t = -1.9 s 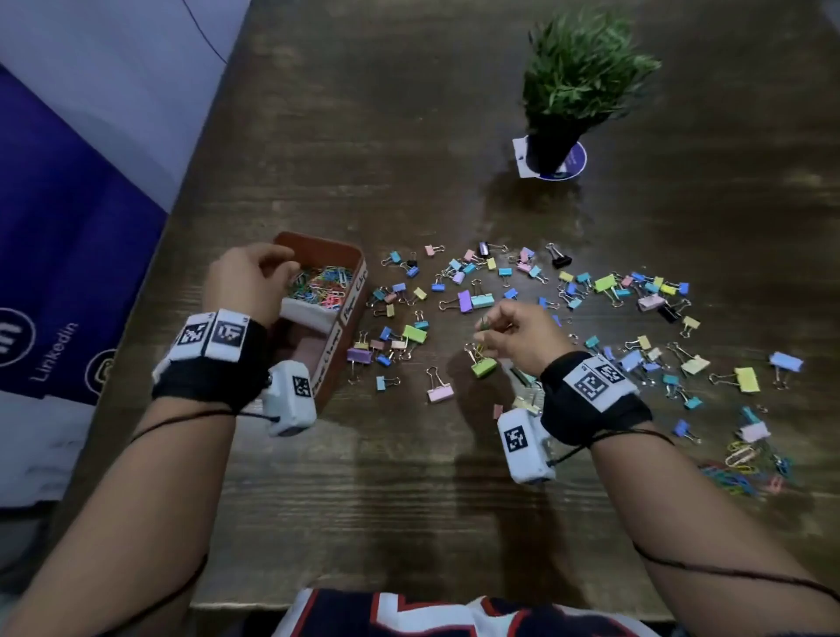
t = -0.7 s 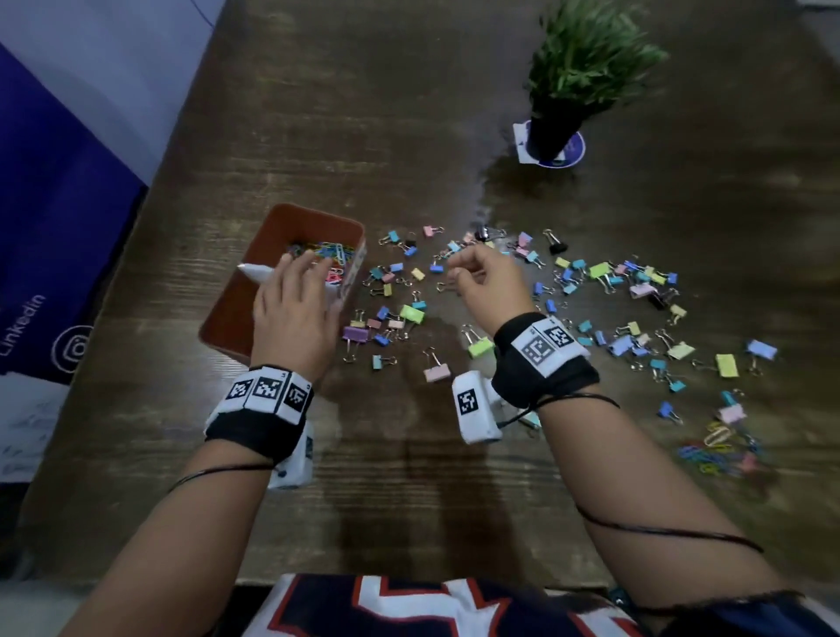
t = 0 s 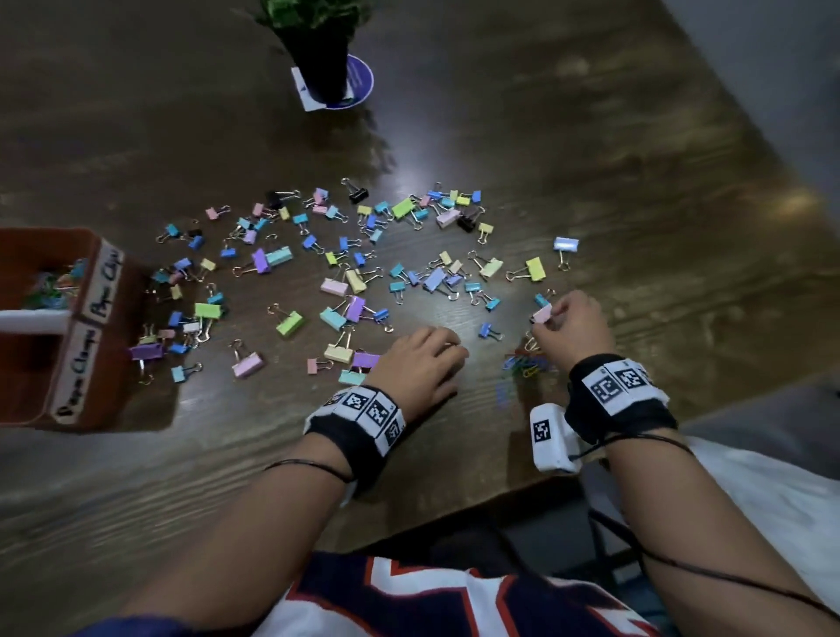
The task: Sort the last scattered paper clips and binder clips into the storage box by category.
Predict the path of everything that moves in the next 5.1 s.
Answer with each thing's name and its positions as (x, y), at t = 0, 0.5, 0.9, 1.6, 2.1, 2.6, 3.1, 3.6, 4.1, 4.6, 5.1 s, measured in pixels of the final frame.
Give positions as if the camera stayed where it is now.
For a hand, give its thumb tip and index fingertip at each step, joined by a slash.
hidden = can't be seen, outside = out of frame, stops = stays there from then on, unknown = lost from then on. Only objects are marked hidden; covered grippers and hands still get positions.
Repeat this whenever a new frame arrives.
pale yellow paper clip: hidden hidden hidden (564, 320) (572, 310) (425, 230) (230, 266) (62, 279) hidden hidden hidden
left hand: (454, 392)/(455, 365) (520, 408)/(523, 401) (490, 398)/(513, 390) (490, 379)/(489, 375) (489, 366)/(492, 361) (280, 282)/(285, 270) (51, 268)/(18, 249) outside outside (275, 310)/(275, 295) (484, 356)/(481, 338)
right hand: (539, 326)/(554, 316) (546, 335)/(570, 330) (561, 333)/(573, 332) (569, 326)/(573, 329) (574, 313)/(575, 314) (425, 232)/(431, 238) (237, 266)/(234, 270) (64, 277)/(58, 282) (65, 263)/(52, 256) (399, 273)/(406, 259) (541, 337)/(583, 318)

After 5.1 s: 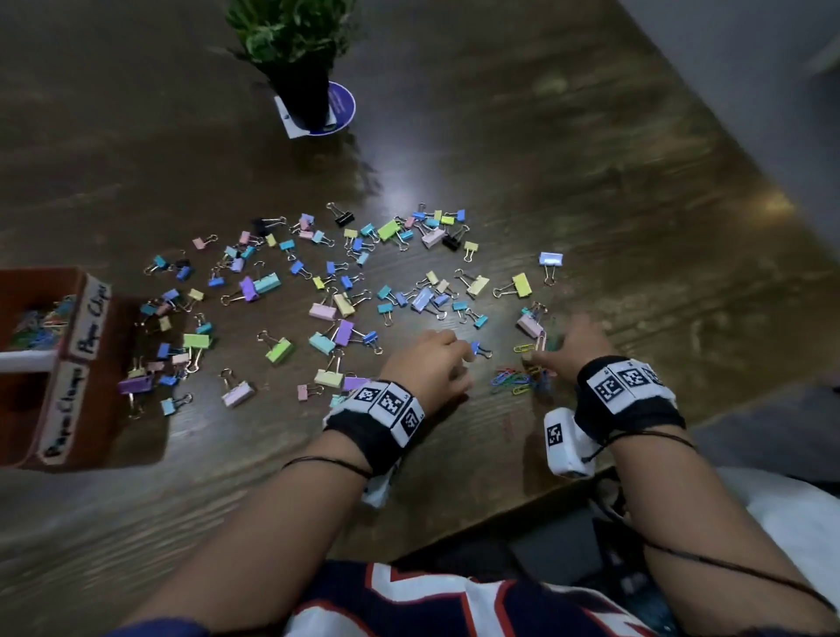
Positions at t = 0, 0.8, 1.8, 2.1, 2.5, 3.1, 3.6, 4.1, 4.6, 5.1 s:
light pink paper clip: (541, 341) (546, 333) (228, 303) (196, 309) (40, 307) hidden hidden hidden hidden hidden
blue paper clip: hidden (503, 373) (26, 293) hidden hidden hidden hidden hidden hidden hidden
left hand: (473, 376)/(469, 356) (498, 370)/(498, 366) (31, 302)/(25, 302) outside outside outside (225, 344)/(212, 311) (489, 421)/(496, 394) (509, 415)/(501, 410) (523, 371)/(517, 358)
right hand: (529, 352)/(570, 332) (545, 348)/(555, 349) (235, 313)/(230, 309) (205, 324)/(197, 320) (58, 318)/(42, 320) (45, 310)/(19, 303) (336, 301)/(328, 290) (540, 353)/(549, 338) (538, 370)/(546, 363) (562, 360)/(560, 354)

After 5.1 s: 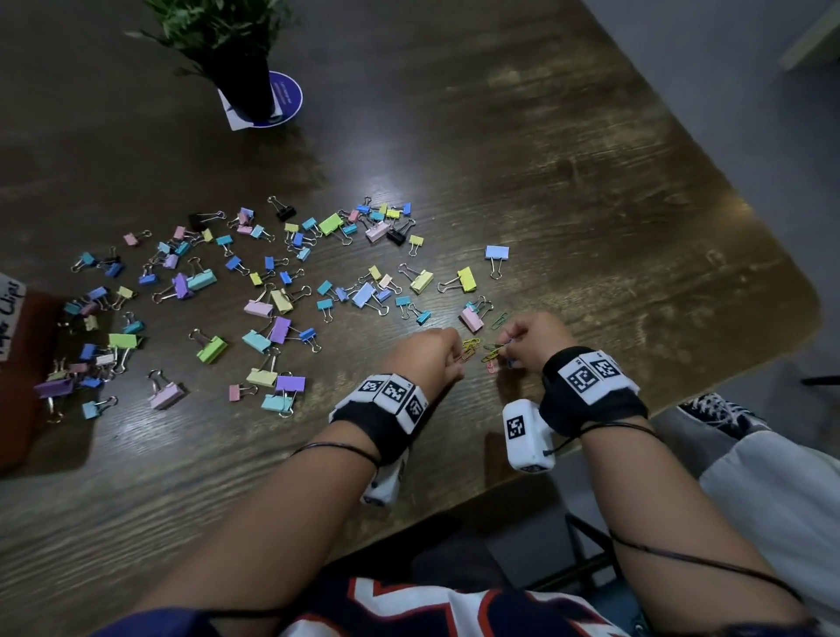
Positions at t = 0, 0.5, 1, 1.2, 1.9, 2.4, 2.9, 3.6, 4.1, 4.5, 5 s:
green paper clip: (500, 319) (475, 305) (278, 281) (201, 290) (72, 316) hidden hidden hidden hidden hidden hidden
left hand: (464, 366)/(458, 354) (440, 357)/(435, 355) (138, 335)/(120, 343) outside outside outside outside (396, 342)/(393, 321) (489, 347)/(475, 322) (481, 337)/(476, 330) (467, 330)/(466, 328)
right hand: (505, 354)/(500, 348) (482, 313)/(480, 308) (291, 283)/(282, 282) (216, 290)/(200, 290) (79, 310)/(58, 313) outside (92, 284)/(72, 269) (499, 305)/(490, 294) (506, 330)/(500, 321) (505, 334)/(501, 332) (494, 361)/(492, 353)

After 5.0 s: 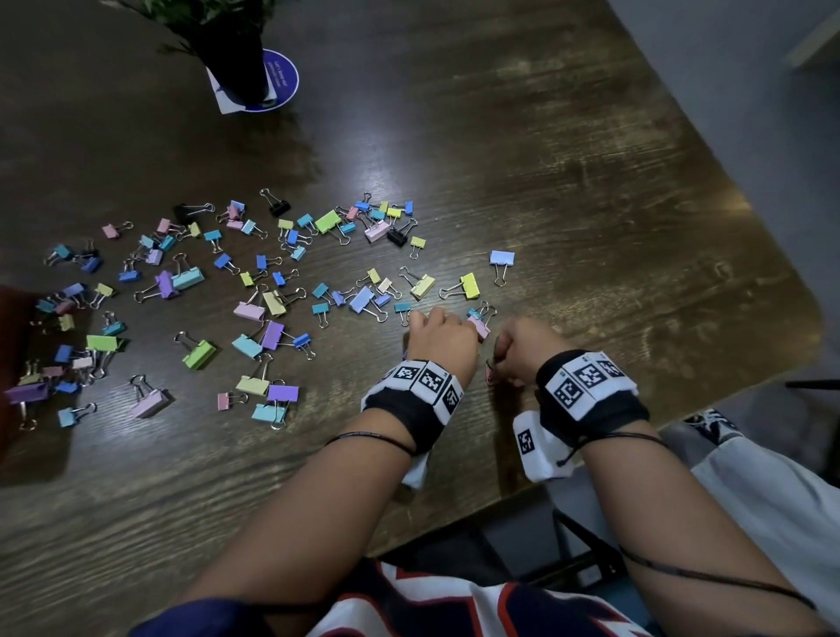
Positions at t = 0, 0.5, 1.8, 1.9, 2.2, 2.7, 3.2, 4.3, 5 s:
yellow paper clips: hidden hidden hidden hidden (402, 339) (333, 353) (52, 357) hidden hidden
pink paper clip: (490, 373) (486, 364) hidden hidden hidden hidden hidden (38, 348) hidden
left hand: (468, 340)/(467, 337) (452, 342)/(454, 339) (440, 354)/(441, 351) (439, 358)/(441, 355) (401, 338)/(406, 339) (327, 353)/(335, 348) (42, 363)/(58, 358) outside outside
right hand: (495, 374)/(493, 365) (493, 370)/(492, 362) (479, 366)/(473, 347) (476, 369)/(473, 352) (470, 372)/(478, 366) (402, 362)/(404, 353) (174, 354)/(161, 347) (56, 356)/(34, 352) outside

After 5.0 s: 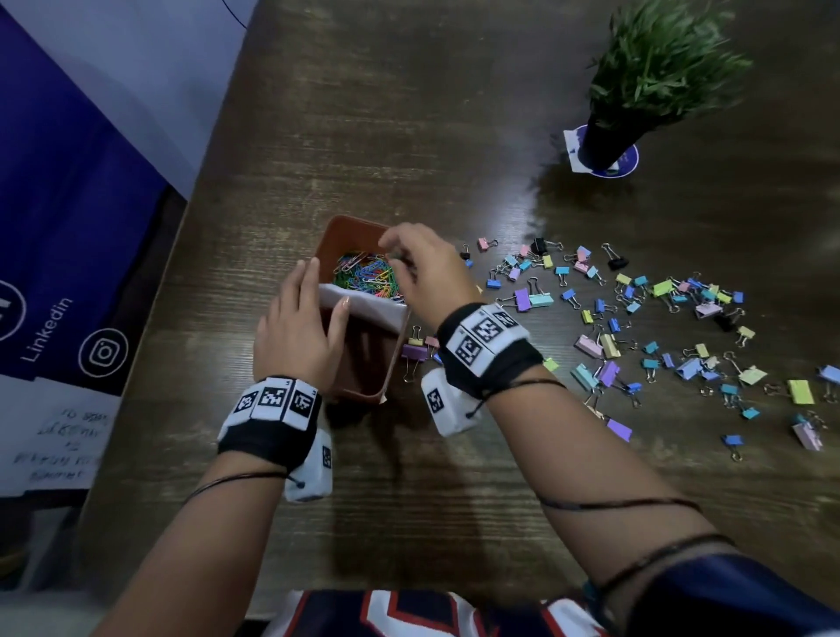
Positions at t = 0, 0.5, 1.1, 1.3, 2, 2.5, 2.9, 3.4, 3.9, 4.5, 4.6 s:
lime green binder clip: (544, 368) (544, 368) (544, 368) (539, 357) (514, 307) (357, 342) (370, 378) hidden hidden hidden hidden
pink binder clip: (588, 345) (588, 345) (588, 345) (586, 349) (577, 339) (496, 341) (457, 320) (340, 368) (358, 377) stops
left hand: (342, 299)/(313, 261) (341, 299)/(308, 261) (535, 363)/(551, 327) (542, 382)/(566, 350) (530, 309)/(504, 286) (363, 345)/(351, 337) (319, 333)/(317, 301) (309, 332)/(295, 293) (319, 326)/(302, 285) (454, 394)/(455, 364) (446, 395)/(450, 365)
right hand: (399, 262)/(382, 247) (419, 272)/(399, 260) (602, 339)/(576, 329) (617, 359)/(574, 330) (584, 345)/(574, 331) (497, 351)/(490, 332) (454, 331)/(446, 314) (335, 366)/(328, 360) (402, 355)/(386, 348) (486, 397)/(493, 370) (489, 395)/(493, 369)

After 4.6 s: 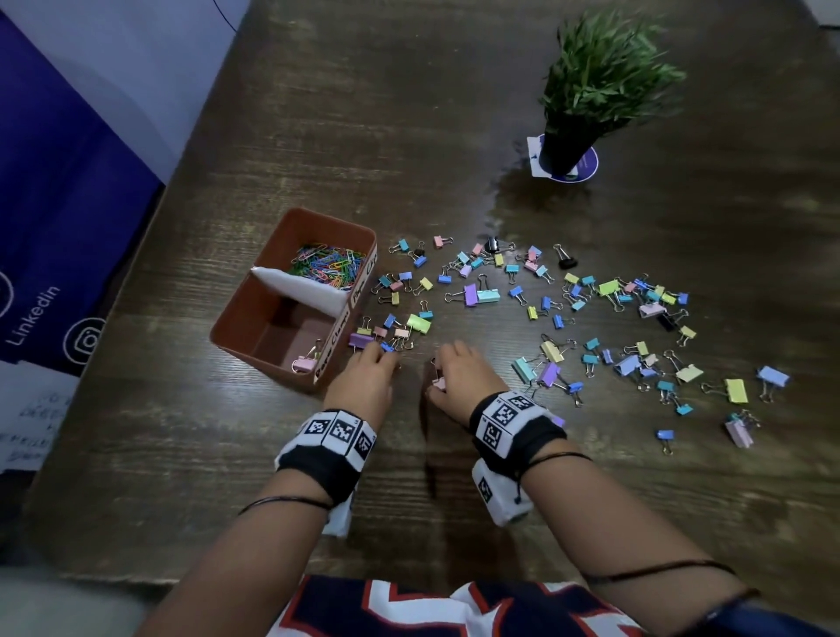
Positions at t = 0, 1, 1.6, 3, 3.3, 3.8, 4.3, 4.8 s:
pink binder clip: (440, 384) (441, 383) (348, 334) (278, 344) stops
lime green binder clip: (419, 323) (419, 323) hidden (413, 328) (433, 338) (466, 353) (474, 359) (472, 362)
small peach binder clip: (402, 332) (402, 332) (402, 332) (402, 332) (402, 332) (402, 332) (411, 346) (409, 356)
left hand: (389, 383)/(396, 354) (313, 333)/(310, 319) (261, 310)/(242, 279) (403, 355)/(406, 336) (400, 357)/(390, 334) (394, 361)/(393, 353) (406, 349)/(409, 332) (416, 360)/(415, 355)
right hand: (429, 384)/(437, 360) (436, 386)/(439, 359) (335, 339)/(333, 328) (422, 341)/(400, 316) (440, 350)/(423, 328) (464, 362)/(462, 340) (471, 367)/(466, 343) (471, 375)/(470, 342)

